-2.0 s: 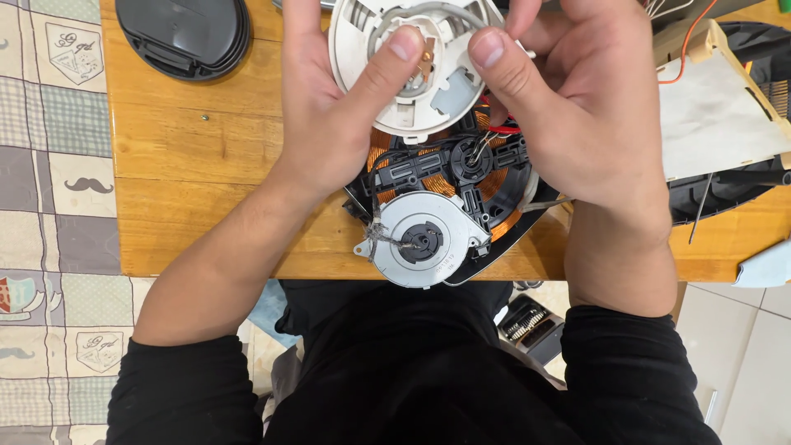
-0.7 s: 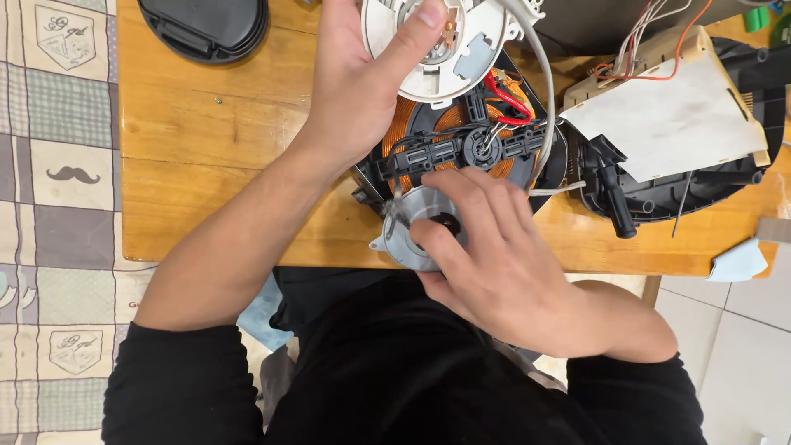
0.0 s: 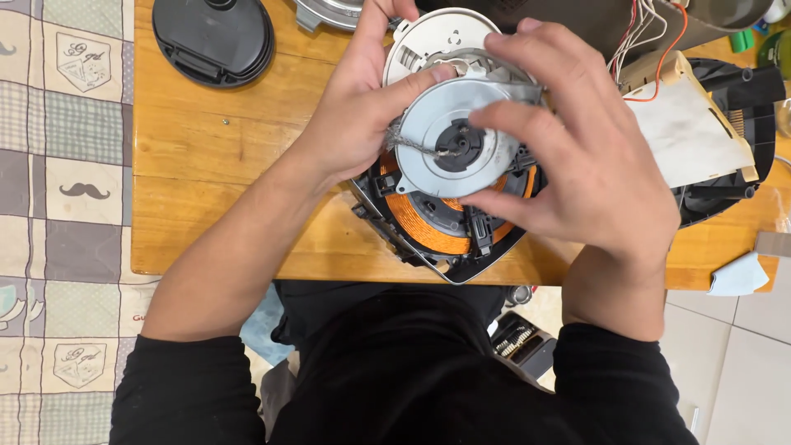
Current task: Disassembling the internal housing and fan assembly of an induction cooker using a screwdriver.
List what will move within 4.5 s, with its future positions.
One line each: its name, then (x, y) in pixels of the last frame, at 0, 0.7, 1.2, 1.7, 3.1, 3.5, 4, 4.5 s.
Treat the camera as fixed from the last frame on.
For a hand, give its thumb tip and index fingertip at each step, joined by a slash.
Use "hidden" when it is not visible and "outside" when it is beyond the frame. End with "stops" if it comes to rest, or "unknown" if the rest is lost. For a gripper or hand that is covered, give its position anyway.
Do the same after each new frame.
round gray metal cover with black hub: (457, 140) (445, 135) (441, 124) (439, 109) (445, 106) (445, 113) (451, 117) (464, 124)
round white plastic housing with gray cord: (442, 56) (439, 47) (437, 34) (437, 24) (450, 29) (445, 39) (457, 41) (461, 51)
left hand: (450, 70)/(414, 28) (439, 68)/(407, 31) (425, 57)/(406, 22) (412, 53)/(398, 26) (453, 68)/(445, 22) (458, 73)/(450, 36) (467, 78)/(455, 35) (476, 88)/(470, 41)
right hand: (450, 189)/(481, 114) (447, 180)/(458, 112) (445, 169)/(454, 97) (441, 158)/(451, 85) (451, 185)/(484, 58) (478, 136)/(495, 76) (454, 147)/(521, 70) (451, 137)/(533, 71)

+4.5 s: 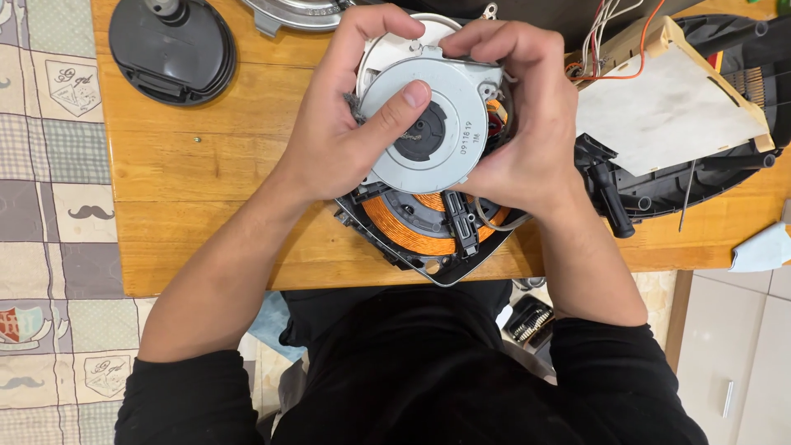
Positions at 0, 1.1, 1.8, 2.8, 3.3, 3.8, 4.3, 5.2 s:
round gray metal cover with black hub: (423, 125) (441, 114) (422, 108) (334, 31) (367, 47) (407, 59) (442, 82) (431, 92)
round white plastic housing with gray cord: (405, 47) (455, 19) (454, 23) (477, 79) (475, 79) (457, 90) (505, 116) (498, 110)
left hand: (423, 87)/(415, 34) (450, 209)/(427, 92) (422, 185)/(353, 73) (265, 44)/(393, 21) (336, 117)/(348, 11) (406, 145)/(364, 30) (461, 167)/(396, 38) (440, 123)/(417, 18)
right hand: (411, 139)/(487, 61) (430, 136)/(517, 59) (434, 171)/(534, 44) (445, 166)/(588, 55) (441, 167)/(577, 54) (428, 174)/(548, 70) (440, 187)/(551, 81) (422, 181)/(551, 93)

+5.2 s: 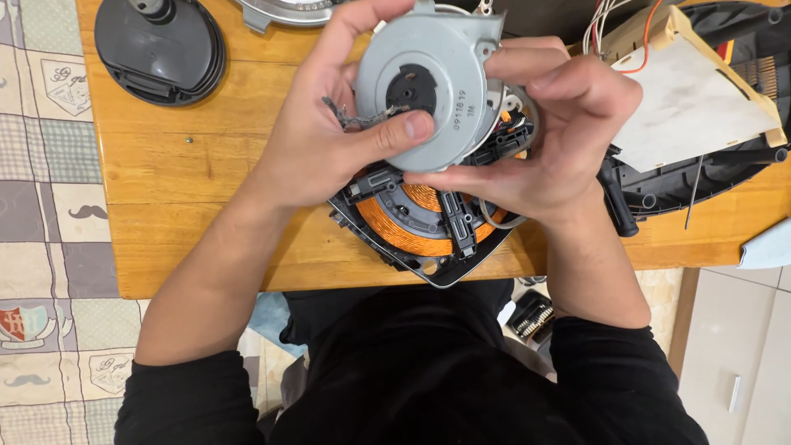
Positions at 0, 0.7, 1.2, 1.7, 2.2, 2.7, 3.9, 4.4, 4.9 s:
round gray metal cover with black hub: (421, 90) (404, 74) (414, 80) (418, 86) (419, 89) (425, 89) (418, 91) stops
round white plastic housing with gray cord: (491, 109) (479, 88) (489, 84) (491, 73) (495, 69) (501, 62) (495, 60) (497, 56) (501, 54)
left hand: (431, 123)/(405, 13) (423, 101)/outside (436, 106)/(403, 7) (441, 117)/(417, 16) (442, 118)/(420, 21) (447, 114)/(420, 16) (438, 114)/(423, 24) stops
right hand: (414, 183)/(546, 91) (407, 159)/(521, 67) (447, 113)/(505, 48) (488, 90)/(506, 63) (490, 87)/(502, 61) (497, 80)/(502, 57) (494, 78)/(493, 51) (498, 72)/(484, 40) (498, 65)/outside

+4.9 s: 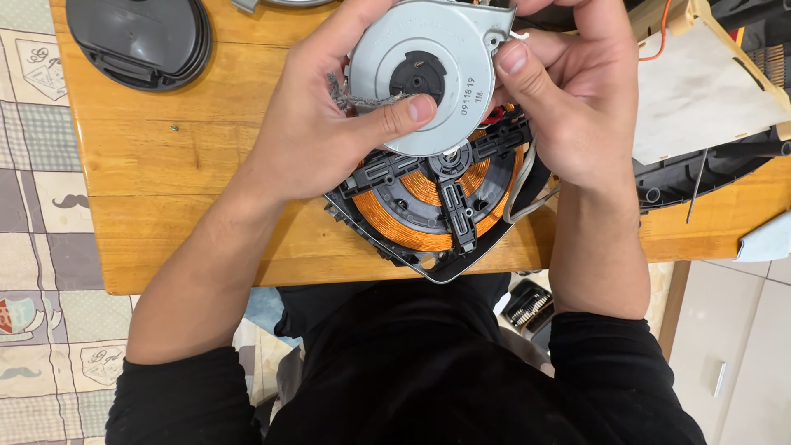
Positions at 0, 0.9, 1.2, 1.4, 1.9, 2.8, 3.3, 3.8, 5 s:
round white plastic housing with gray cord: (512, 36) (501, 51) (505, 47) (504, 48) (505, 45) (507, 44) (504, 39) (508, 47) (507, 52)
left hand: (436, 101)/(425, 5) (442, 97)/outside (446, 94)/(406, 7) (449, 96)/(404, 1) (448, 93)/(395, 12) (446, 89)/(389, 16) (444, 84)/(391, 8) (449, 91)/(393, 3) (435, 80)/outside
right hand: (506, 48)/outside (478, 74)/(508, 7) (480, 65)/(514, 1) (481, 63)/(517, 5) (484, 64)/outside (484, 66)/outside (483, 63)/outside (478, 60)/(511, 7) (472, 70)/(520, 22)

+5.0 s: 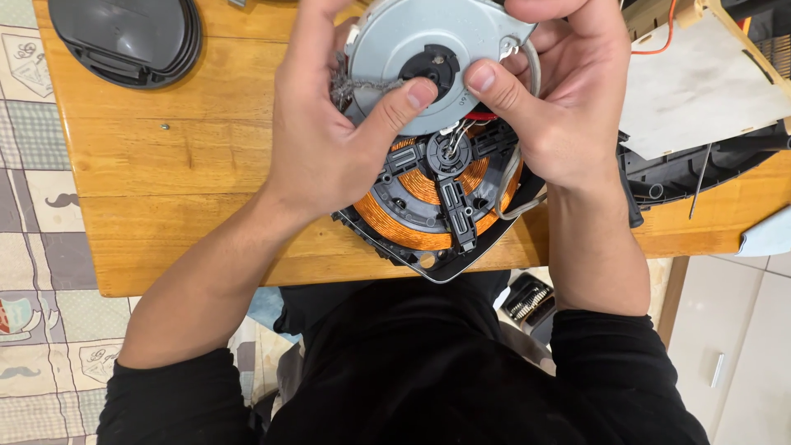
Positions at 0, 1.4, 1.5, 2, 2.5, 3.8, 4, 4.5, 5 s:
round gray metal cover with black hub: (428, 66) (437, 65) (439, 63) (436, 63) (434, 60) (435, 107) (450, 151) (472, 169) (430, 176)
round white plastic housing with gray cord: (508, 47) (369, 32) (370, 30) (364, 30) (363, 30) (436, 61) (457, 128) (469, 141) (441, 161)
left hand: (433, 77)/outside (407, 59)/(419, 5) (406, 59)/(421, 3) (404, 61)/(419, 17) (398, 49)/(414, 24) (441, 118)/(436, 36) (458, 148)/(448, 99) (424, 134)/(456, 129) (453, 161)/(455, 137)
right hand: (471, 66)/(521, 16) (485, 64)/(536, 12) (486, 64)/(536, 10) (491, 63)/(542, 15) (473, 72)/outside (485, 115)/(560, 50) (522, 156)/(559, 91) (518, 161)/(535, 119) (500, 200)/(515, 157)

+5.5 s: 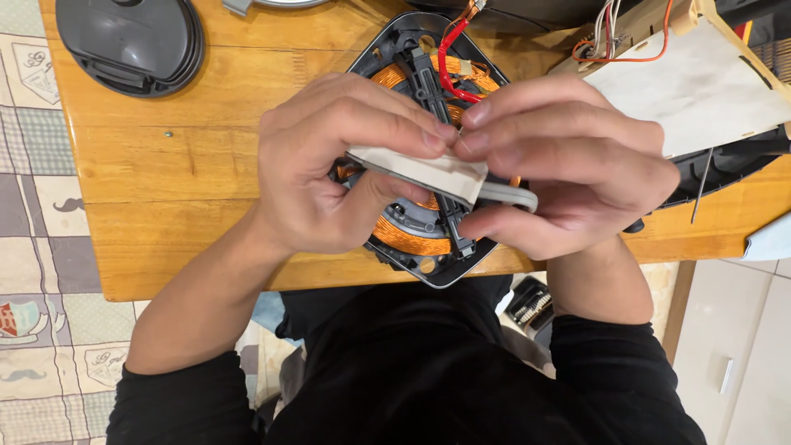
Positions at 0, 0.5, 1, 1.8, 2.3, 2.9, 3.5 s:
round gray metal cover with black hub: (414, 183) (457, 209) (449, 202) (450, 88) (469, 133) (485, 140) (438, 150)
round white plastic housing with gray cord: (423, 169) (464, 193) (457, 189) (492, 149) (491, 172) (486, 174) (495, 170)
left hand: (423, 163)/(430, 148) (458, 210)/(467, 162) (463, 200)/(460, 155) (155, 134)/(164, 130) (531, 23)/(521, 28) (496, 51)/(492, 89) (476, 84)/(485, 98)
right hand: (464, 227)/(489, 160) (494, 221)/(485, 170) (490, 212)/(487, 157) (546, 32)/(551, 47) (545, 53)/(536, 57) (538, 60)/(544, 65) (499, 56)/(518, 51)

